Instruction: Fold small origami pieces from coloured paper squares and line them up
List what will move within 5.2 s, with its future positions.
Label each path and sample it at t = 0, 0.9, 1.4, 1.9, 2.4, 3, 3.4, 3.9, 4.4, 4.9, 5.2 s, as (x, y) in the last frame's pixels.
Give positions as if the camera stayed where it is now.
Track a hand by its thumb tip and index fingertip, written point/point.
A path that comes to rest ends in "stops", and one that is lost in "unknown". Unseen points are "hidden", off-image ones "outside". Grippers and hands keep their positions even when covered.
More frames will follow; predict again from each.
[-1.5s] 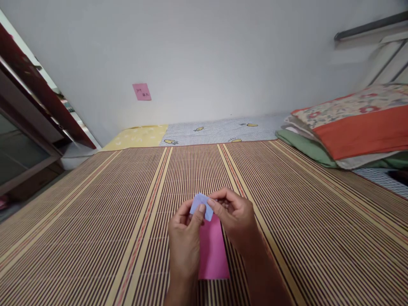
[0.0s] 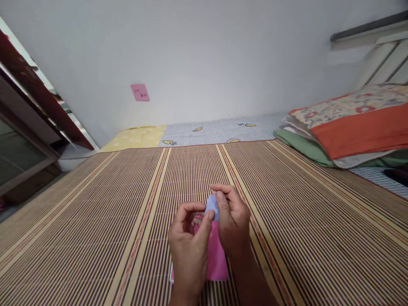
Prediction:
light blue origami paper: (213, 207) (211, 208) (209, 209) (205, 208) (204, 208) (204, 215) (199, 213) (195, 214) (199, 215) (203, 216) (213, 203)
left hand: (212, 210)/(205, 208) (209, 208)/(203, 209) (205, 207)/(194, 208) (201, 208)/(200, 207) (199, 214)/(202, 211) (198, 206)/(189, 201) (190, 203)/(189, 206) (187, 201)/(185, 209) (193, 202)/(190, 209) (196, 203)/(193, 208) (199, 204)/(197, 203)
right hand: (220, 193)/(210, 189) (216, 195)/(209, 191) (207, 202)/(200, 198) (209, 199)/(204, 202) (207, 199)/(203, 203) (205, 203)/(201, 208) (194, 216)/(197, 220) (194, 218)/(198, 229) (207, 202)/(208, 216) (199, 215)/(206, 222) (207, 199)/(207, 206)

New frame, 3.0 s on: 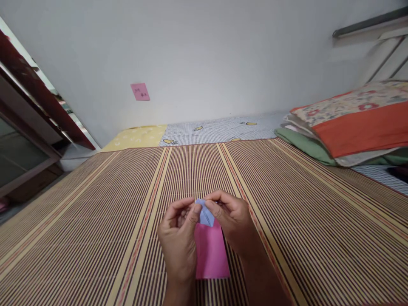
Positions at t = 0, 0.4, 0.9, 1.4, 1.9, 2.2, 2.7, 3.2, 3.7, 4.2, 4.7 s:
light blue origami paper: (205, 213) (200, 212) (196, 212) (200, 214) (204, 214) (214, 202) (206, 206) stops
left hand: (199, 204)/(190, 199) (191, 202)/(190, 205) (188, 199)/(186, 207) (194, 200)/(191, 207) (196, 202)/(194, 207) (200, 203)/(197, 202) (199, 204)/(202, 199) (205, 215)/(204, 200) (203, 216)/(204, 201) (207, 216)/(207, 202) (198, 206)/(202, 202)
right hand: (206, 201)/(202, 207) (195, 215)/(198, 219) (195, 217)/(199, 228) (207, 200)/(209, 214) (199, 213)/(207, 220) (208, 198)/(208, 205) (216, 197)/(211, 194) (214, 209)/(207, 201) (214, 210)/(207, 201) (207, 215)/(203, 212) (210, 202)/(213, 203)

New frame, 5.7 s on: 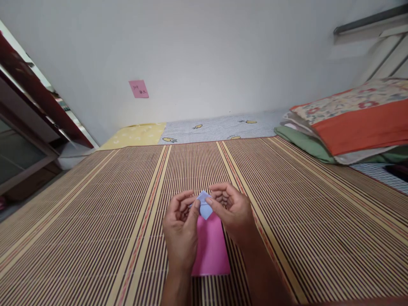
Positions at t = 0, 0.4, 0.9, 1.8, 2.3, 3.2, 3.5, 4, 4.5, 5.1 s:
light blue origami paper: (204, 205) (206, 207) (209, 207) (209, 212) (204, 193) (199, 190) (198, 194) (201, 192) (201, 191) (205, 196)
left hand: (200, 199)/(193, 194) (201, 201)/(202, 204) (202, 200)/(208, 205) (209, 204)/(211, 210) (211, 202)/(209, 200) (201, 199)/(200, 198) (201, 199)/(200, 205) (200, 200)/(201, 202) (199, 200)/(201, 201) (199, 199)/(197, 196)
right hand: (207, 199)/(209, 193) (208, 200)/(208, 203) (211, 196)/(210, 202) (211, 198)/(214, 207) (215, 192)/(215, 197) (207, 196)/(208, 203) (205, 199)/(206, 204) (207, 198)/(208, 204) (208, 198)/(209, 205) (213, 196)/(208, 193)

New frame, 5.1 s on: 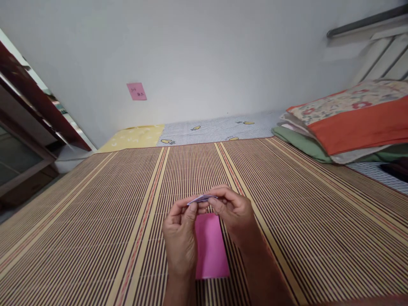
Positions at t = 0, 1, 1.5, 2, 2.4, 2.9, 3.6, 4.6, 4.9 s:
light blue origami paper: (202, 199) (202, 197) (206, 195) (205, 196) (205, 197) (204, 199) (208, 205) (202, 203) (203, 203)
left hand: (196, 201)/(194, 199) (199, 205)/(202, 199) (203, 206)/(209, 195) (199, 204)/(200, 193) (199, 202)/(199, 197) (199, 204)/(202, 197) (206, 204)/(200, 196) (198, 201)/(202, 207) (200, 201)/(204, 203)
right hand: (211, 199)/(205, 196) (208, 201)/(208, 204) (209, 199)/(207, 198) (208, 196)/(202, 191) (208, 198)/(207, 202) (206, 197)/(207, 200) (208, 198)/(207, 203) (208, 201)/(210, 212) (210, 201)/(211, 213)

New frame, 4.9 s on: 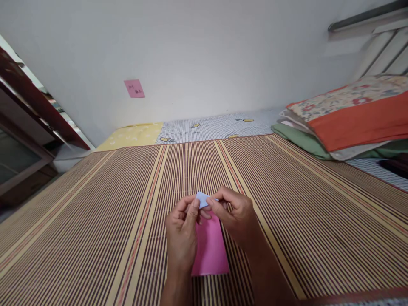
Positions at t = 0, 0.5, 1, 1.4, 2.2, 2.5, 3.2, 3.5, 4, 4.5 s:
light blue origami paper: (203, 201) (203, 203) (203, 207) (205, 207) (202, 200) (200, 200) (202, 203) (201, 201) (202, 202) (209, 212)
left hand: (200, 198)/(204, 201) (201, 200)/(203, 202) (203, 202)/(205, 209) (206, 204)/(203, 208) (200, 200)/(195, 202) (204, 201)/(198, 202) (204, 205)/(199, 197) (203, 201)/(192, 196) (196, 198)/(202, 197) (207, 202)/(211, 208)
right hand: (209, 198)/(210, 211) (208, 199)/(209, 202) (208, 203)/(214, 213) (208, 203)/(215, 210) (209, 200)/(209, 205) (208, 201)/(200, 202) (212, 201)/(203, 202) (207, 200)/(205, 197) (209, 197)/(203, 198) (208, 200)/(203, 204)

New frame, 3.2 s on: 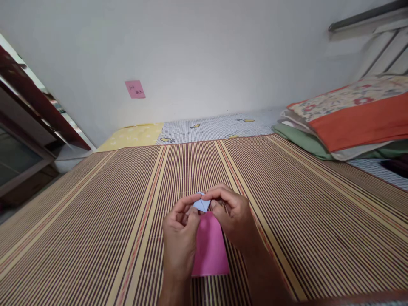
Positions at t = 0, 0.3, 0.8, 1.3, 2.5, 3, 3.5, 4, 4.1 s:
light blue origami paper: (203, 203) (201, 201) (202, 203) (210, 212) (214, 211) (203, 201) stops
left hand: (204, 205)/(199, 197) (204, 201)/(192, 196) (196, 198)/(203, 197) (207, 202)/(211, 209) (212, 204)/(212, 211) (206, 212)/(203, 201) (204, 209)/(203, 202) (200, 205)/(199, 203) (200, 205)/(200, 205)
right hand: (212, 201)/(203, 202) (208, 200)/(206, 197) (209, 197)/(203, 198) (208, 200)/(204, 204) (211, 197)/(212, 204) (213, 200)/(207, 194) (207, 206)/(206, 204) (207, 202)/(208, 208) (207, 202)/(208, 208)

